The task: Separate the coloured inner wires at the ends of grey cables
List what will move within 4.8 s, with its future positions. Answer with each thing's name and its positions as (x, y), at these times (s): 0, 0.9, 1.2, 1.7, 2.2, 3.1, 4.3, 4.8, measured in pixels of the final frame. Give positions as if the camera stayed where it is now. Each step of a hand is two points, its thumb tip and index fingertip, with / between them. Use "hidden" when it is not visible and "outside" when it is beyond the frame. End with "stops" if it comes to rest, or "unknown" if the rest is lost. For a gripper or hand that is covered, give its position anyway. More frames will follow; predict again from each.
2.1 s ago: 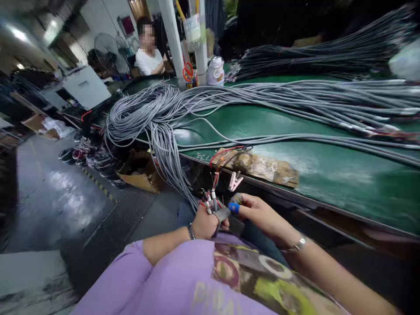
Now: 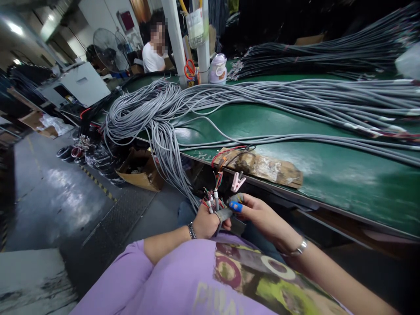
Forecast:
bunch of grey cables with coloured wire ends: (212, 204) (207, 193) (210, 193) (210, 199) (208, 199) (205, 200) (213, 192) (211, 196)
left hand: (236, 209)/(228, 216) (230, 194)/(225, 201) (234, 194)/(228, 202) (232, 203)/(227, 210) (229, 201)/(226, 210) (224, 202)/(225, 210) (237, 195)/(235, 204) (234, 200)/(233, 210)
right hand: (231, 206)/(233, 207) (244, 176)/(237, 189) (243, 171)/(234, 179) (239, 191)/(233, 198) (246, 196)/(236, 198) (222, 199)/(229, 205) (243, 173)/(236, 181) (249, 173)/(235, 184)

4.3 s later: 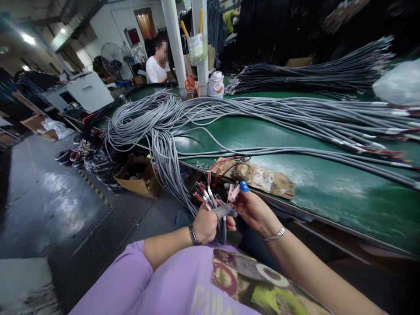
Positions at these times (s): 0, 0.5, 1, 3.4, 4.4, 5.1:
bunch of grey cables with coloured wire ends: (209, 200) (207, 204) (206, 202) (211, 204) (203, 208) (208, 207)
left hand: (232, 204)/(231, 213) (230, 209)/(229, 218) (228, 203)/(227, 210) (234, 207)/(232, 216) (225, 211)/(225, 210) (231, 209)/(231, 207)
right hand: (238, 182)/(231, 190) (244, 182)/(230, 193) (237, 182)/(232, 189) (242, 182)/(227, 193) (239, 190)/(232, 199) (243, 180)/(228, 192)

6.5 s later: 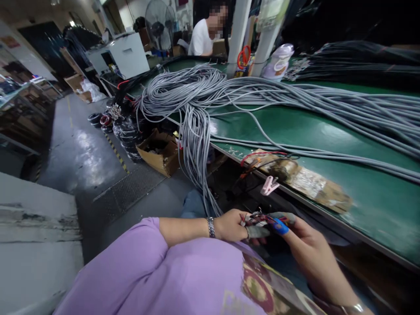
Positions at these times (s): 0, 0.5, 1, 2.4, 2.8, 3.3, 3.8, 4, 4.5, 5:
bunch of grey cables with coloured wire ends: (253, 220) (239, 210) (223, 197) (221, 195) (221, 189) (233, 185) (249, 181) (252, 182) (241, 186) (238, 186)
left hand: (278, 239)/(267, 237) (265, 232)/(247, 234) (250, 205)/(241, 212) (248, 201)/(239, 209) (246, 198)/(239, 204) (261, 202)/(248, 205) (261, 202)/(254, 205) (262, 203)/(254, 204) (262, 206)/(251, 210) (268, 201)/(255, 206)
right hand: (272, 222)/(269, 220) (256, 219)/(256, 221) (255, 210)/(254, 213) (255, 202)/(253, 211) (255, 206)/(254, 211) (282, 189)/(261, 194) (283, 178)/(264, 185) (280, 177)/(264, 183) (287, 181)/(265, 185) (281, 180)/(262, 184)

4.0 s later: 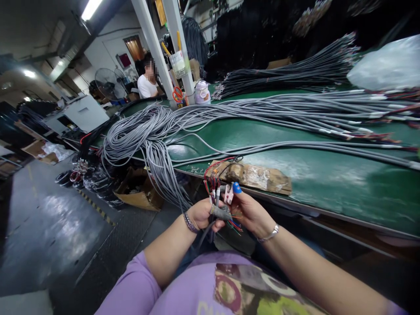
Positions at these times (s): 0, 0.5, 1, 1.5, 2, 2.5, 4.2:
bunch of grey cables with coloured wire ends: (215, 196) (208, 204) (206, 206) (205, 208) (202, 210) (205, 209) (208, 216)
left hand: (229, 214)/(226, 216) (229, 219)/(226, 225) (230, 212)/(226, 219) (230, 215)/(227, 223) (225, 209)/(223, 218) (227, 208)/(225, 217) (229, 214)/(226, 224)

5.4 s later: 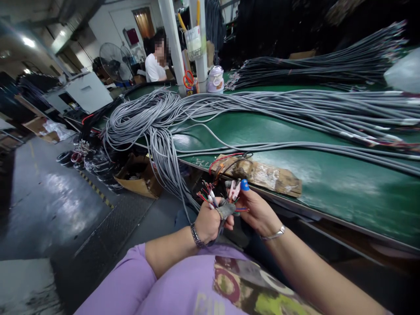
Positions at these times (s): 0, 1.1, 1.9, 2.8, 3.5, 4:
bunch of grey cables with coloured wire ends: (212, 201) (210, 211) (199, 211) (199, 211) (197, 202) (211, 194)
left hand: (236, 203)/(230, 212) (234, 216)/(231, 226) (219, 207)/(222, 220) (220, 208)/(220, 219) (219, 205)/(217, 211) (234, 204)/(229, 210)

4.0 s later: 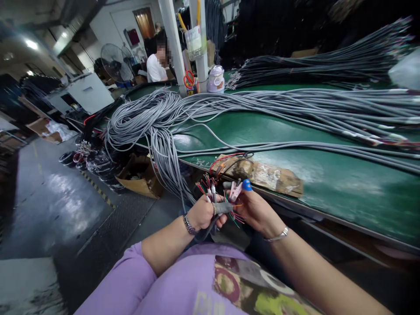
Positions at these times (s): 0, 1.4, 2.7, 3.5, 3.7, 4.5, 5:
bunch of grey cables with coloured wire ends: (211, 194) (210, 200) (205, 208) (209, 203) (211, 203) (215, 215) (208, 209)
left hand: (234, 205)/(229, 210) (233, 203)/(230, 210) (226, 206)/(225, 215) (231, 200)/(229, 210) (232, 201)/(230, 209) (243, 226)/(233, 234) (229, 214)/(226, 220)

